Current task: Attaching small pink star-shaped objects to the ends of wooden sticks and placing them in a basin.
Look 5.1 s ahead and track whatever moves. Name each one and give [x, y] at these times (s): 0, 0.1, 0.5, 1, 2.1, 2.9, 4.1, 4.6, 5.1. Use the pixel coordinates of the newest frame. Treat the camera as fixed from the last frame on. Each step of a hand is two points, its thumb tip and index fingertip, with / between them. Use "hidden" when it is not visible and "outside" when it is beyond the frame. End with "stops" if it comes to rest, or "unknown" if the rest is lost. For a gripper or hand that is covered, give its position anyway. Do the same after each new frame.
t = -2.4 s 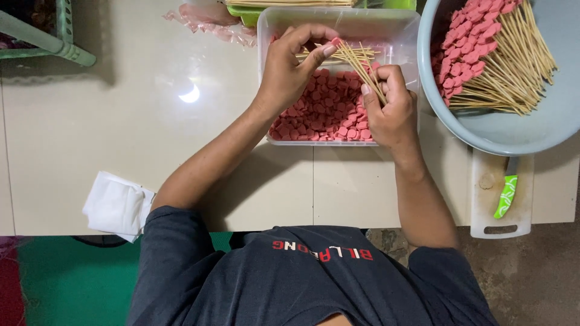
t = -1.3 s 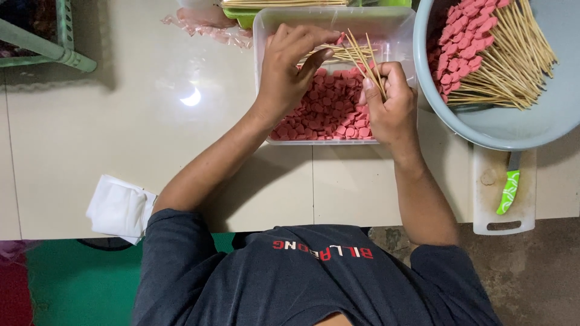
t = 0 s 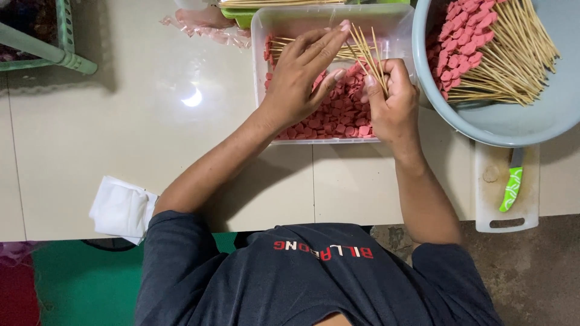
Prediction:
bunch of wooden sticks: [372, 63] [372, 64] [373, 58] [328, 54] [310, 19] [350, 67] [361, 66] [370, 63] [367, 72]
small pink star piece: [345, 28] [345, 28] [345, 36] [261, 43] [262, 43] hidden hidden hidden hidden
small pink star piece: hidden hidden hidden hidden hidden hidden hidden [338, 75] [323, 47]
left hand: [341, 72]/[343, 29] [341, 72]/[345, 31] [340, 64]/[321, 15] [335, 111]/[337, 96] [323, 100]/[337, 98] [335, 123]/[334, 113] [331, 137]/[327, 127] [338, 81]/[346, 65] [326, 51]/[329, 39]
right hand: [368, 76]/[371, 75] [368, 75]/[371, 73] [372, 72]/[370, 75] [337, 69]/[336, 65] [328, 27]/[317, 23] [352, 87]/[348, 94] [362, 85]/[351, 84] [372, 80]/[360, 76] [365, 84]/[366, 84]

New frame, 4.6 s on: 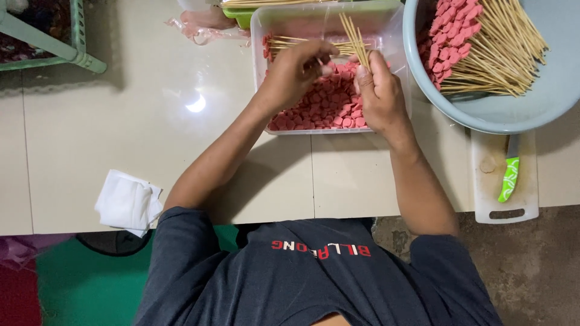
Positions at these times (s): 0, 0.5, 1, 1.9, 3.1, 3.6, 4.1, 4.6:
bunch of wooden sticks: [359, 51] [357, 60] [354, 64] [356, 63] [362, 60] [363, 60] [363, 59] [350, 53]
small pink star piece: [330, 63] [315, 35] [312, 28] [316, 27] [327, 20] [328, 20] [331, 25] [313, 37]
left hand: [331, 70]/[337, 53] [317, 39]/[320, 28] [313, 33]/[314, 26] [318, 36]/[317, 23] [327, 51]/[327, 15] [327, 54]/[328, 18] [325, 51]/[319, 13] [341, 104]/[337, 95]
right hand: [361, 66]/[351, 65] [355, 71]/[357, 71] [352, 75]/[355, 69] [354, 74]/[358, 72] [358, 70]/[363, 70] [358, 70]/[362, 70] [358, 68]/[362, 69] [352, 67]/[347, 70]

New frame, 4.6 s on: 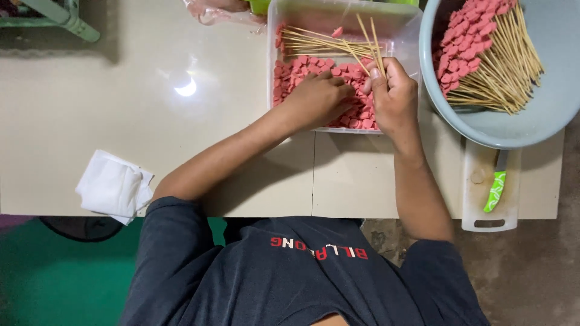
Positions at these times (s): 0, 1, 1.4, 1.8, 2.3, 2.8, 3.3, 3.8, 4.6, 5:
bunch of wooden sticks: [373, 54] [326, 16] [326, 25] [323, 22] [342, 23] [352, 60] [349, 65] [343, 66] [358, 61] [364, 49]
small pink star piece: [337, 33] [281, 23] hidden hidden hidden hidden hidden hidden hidden hidden
left hand: [353, 104]/[349, 95] [346, 107]/[346, 97] [344, 108]/[345, 99] [344, 108]/[346, 98] [345, 103]/[347, 90] [328, 96]/[339, 77] [320, 93]/[332, 84] [322, 87]/[333, 82] [321, 88]/[331, 84] [338, 72]/[343, 73]
right hand: [374, 68]/[367, 71] [331, 27]/[323, 19] [330, 27]/[322, 22] [333, 30]/[323, 20] [353, 40]/[345, 27] [359, 77]/[350, 65] [358, 79]/[349, 71] [355, 84]/[347, 77] [365, 75]/[358, 63] [372, 65]/[368, 57]

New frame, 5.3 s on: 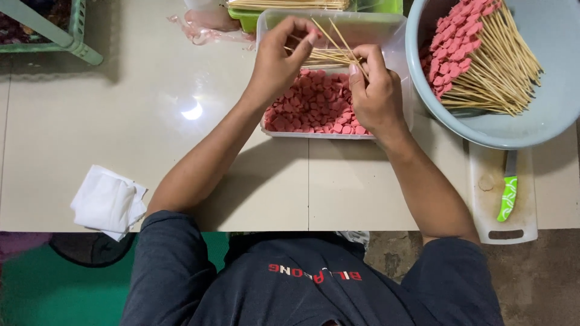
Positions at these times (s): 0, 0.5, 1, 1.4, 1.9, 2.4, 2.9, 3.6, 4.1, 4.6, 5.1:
bunch of wooden sticks: [350, 54] [345, 57] [346, 57] [347, 57] [350, 57] [352, 55] [352, 55] [353, 54] [352, 54] [343, 55] [310, 22]
small pink star piece: [314, 34] [305, 23] [307, 22] [308, 22] [311, 21] [314, 20] [318, 21] [320, 21] [319, 20] [303, 30] [262, 22]
left hand: [314, 36]/[318, 38] [300, 24]/[309, 22] [303, 24]/[311, 21] [304, 27]/[309, 25] [306, 29]/[314, 18] [299, 38]/[313, 16] [299, 45]/[318, 17] [309, 50]/[320, 14] [312, 48]/[311, 11] [327, 96]/[311, 111] [325, 101]/[317, 105]
right hand: [353, 67]/[354, 60] [348, 68]/[348, 63] [350, 68]/[350, 64] [351, 69]/[351, 62] [352, 68]/[352, 63] [355, 66]/[355, 61] [355, 67]/[355, 61] [354, 65]/[355, 61] [355, 65]/[354, 60] [349, 64]/[342, 61] [325, 29]/[313, 30]

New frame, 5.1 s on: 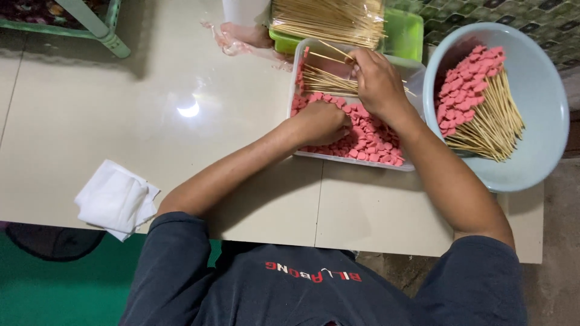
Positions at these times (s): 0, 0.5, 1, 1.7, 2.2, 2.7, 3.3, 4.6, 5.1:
bunch of wooden sticks: [349, 60] [339, 67] [355, 59] [382, 92] [366, 102] [363, 104] [364, 103] [381, 97] [380, 98]
small pink star piece: [305, 52] [302, 64] hidden hidden hidden hidden hidden hidden hidden
left hand: [347, 130]/[339, 132] [349, 129]/[339, 132] [340, 132]/[342, 133] [338, 124]/[343, 126] [338, 140]/[343, 135] [336, 136]/[351, 131] [335, 136]/[341, 138] [356, 73]/[358, 65] [356, 73]/[359, 65]
right hand: [361, 69]/[351, 68] [354, 72]/[338, 71] [367, 70]/[350, 55] [388, 104]/[383, 100] [374, 111]/[371, 104] [373, 112]/[370, 110] [374, 112]/[371, 109] [385, 107]/[386, 102] [384, 106]/[385, 103]

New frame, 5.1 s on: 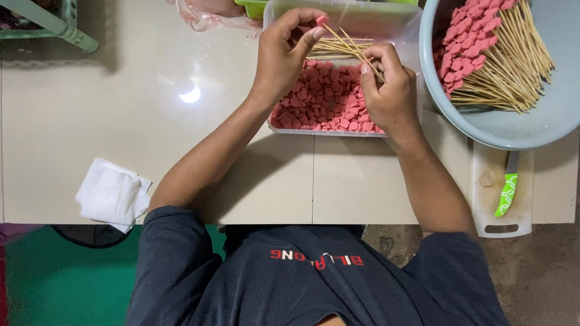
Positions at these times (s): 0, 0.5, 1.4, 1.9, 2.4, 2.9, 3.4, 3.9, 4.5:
bunch of wooden sticks: [359, 54] [363, 52] [368, 50] [369, 50] [369, 49] [370, 49] [352, 48] [323, 20] [329, 30]
small pink star piece: [322, 20] [328, 14] [334, 11] [338, 13] [337, 14] [338, 16] [313, 29] [279, 16] [278, 32]
left hand: [323, 29]/[325, 17] [323, 33]/[328, 7] [322, 44]/[332, 5] [326, 48]/[339, 10] [329, 49]/[335, 6] [329, 49]/[329, 3] [337, 104]/[333, 100] [331, 106]/[331, 100] [330, 111]/[336, 96]
right hand: [365, 64]/[365, 60] [367, 61]/[367, 57] [371, 61]/[370, 55] [371, 61]/[370, 55] [370, 60]/[369, 54] [371, 60]/[370, 54] [361, 60]/[353, 53] [341, 25]/[322, 16] [335, 34]/[322, 28]

